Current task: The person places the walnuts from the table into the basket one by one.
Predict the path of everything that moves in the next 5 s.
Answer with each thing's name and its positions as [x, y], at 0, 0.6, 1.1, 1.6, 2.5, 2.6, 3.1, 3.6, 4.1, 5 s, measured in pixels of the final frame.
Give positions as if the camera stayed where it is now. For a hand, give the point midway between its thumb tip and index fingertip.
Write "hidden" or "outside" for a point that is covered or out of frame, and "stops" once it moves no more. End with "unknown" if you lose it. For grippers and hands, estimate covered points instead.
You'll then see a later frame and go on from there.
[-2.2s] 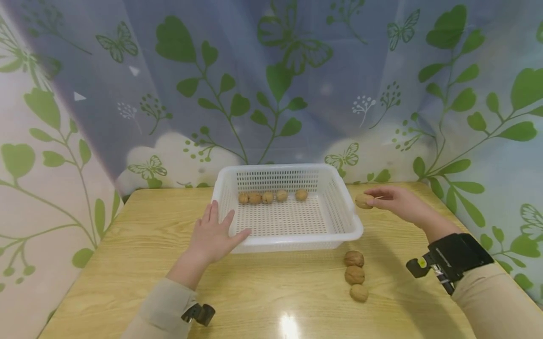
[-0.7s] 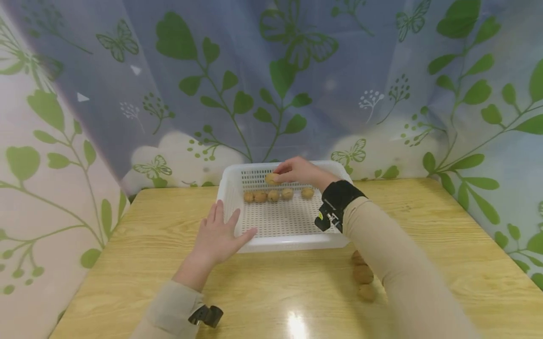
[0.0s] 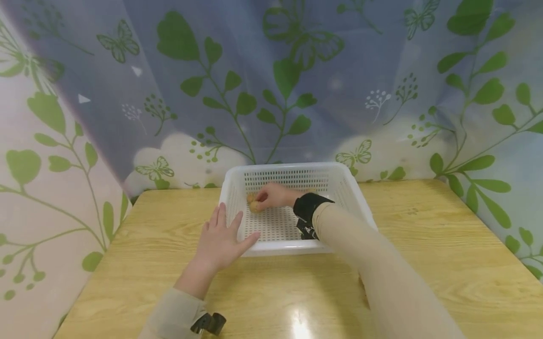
dark brown walnut: [366, 264] [366, 264] [366, 264] [366, 264] [369, 262] [370, 261] [388, 240] [389, 206] [325, 185] [271, 202]
right hand: [258, 203] [266, 188] [318, 185] [367, 217] [365, 253] [365, 250] [383, 231] [385, 199] [325, 181] [272, 200]

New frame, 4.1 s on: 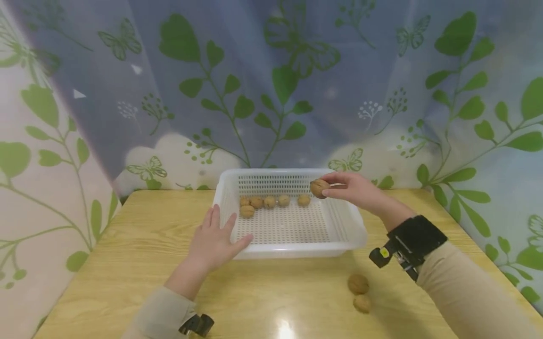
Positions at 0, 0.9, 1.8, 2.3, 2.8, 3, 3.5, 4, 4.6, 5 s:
dark brown walnut: [319, 188] [264, 204] [261, 211] stops
large brown walnut: [358, 283] [358, 283] [358, 283] [358, 283] [358, 283] [359, 283] [368, 269] [394, 239] [363, 215] [321, 189]
right hand: [318, 185] [265, 203] [278, 193] [339, 210] [362, 261] [355, 272] [363, 262] [389, 231] [358, 210] [318, 187]

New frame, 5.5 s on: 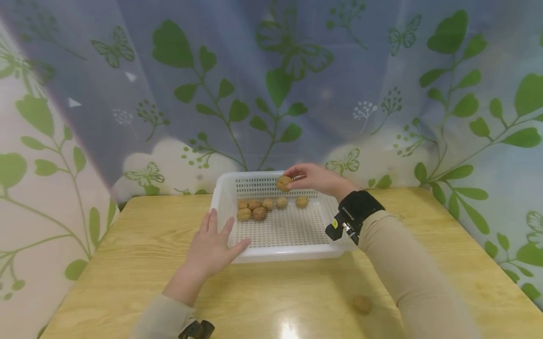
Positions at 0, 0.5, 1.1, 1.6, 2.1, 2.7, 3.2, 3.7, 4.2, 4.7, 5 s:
large brown walnut: [284, 183] [278, 204] [282, 212] stops
small pale walnut: [362, 304] [362, 304] [362, 304] [362, 304] [362, 304] [362, 304] [362, 288] [356, 238] [320, 200] [304, 179] [298, 192]
right hand: [285, 182] [278, 202] [282, 209] [282, 191] [337, 208] [363, 282] [356, 286] [351, 236] [318, 198] [303, 180] [296, 192]

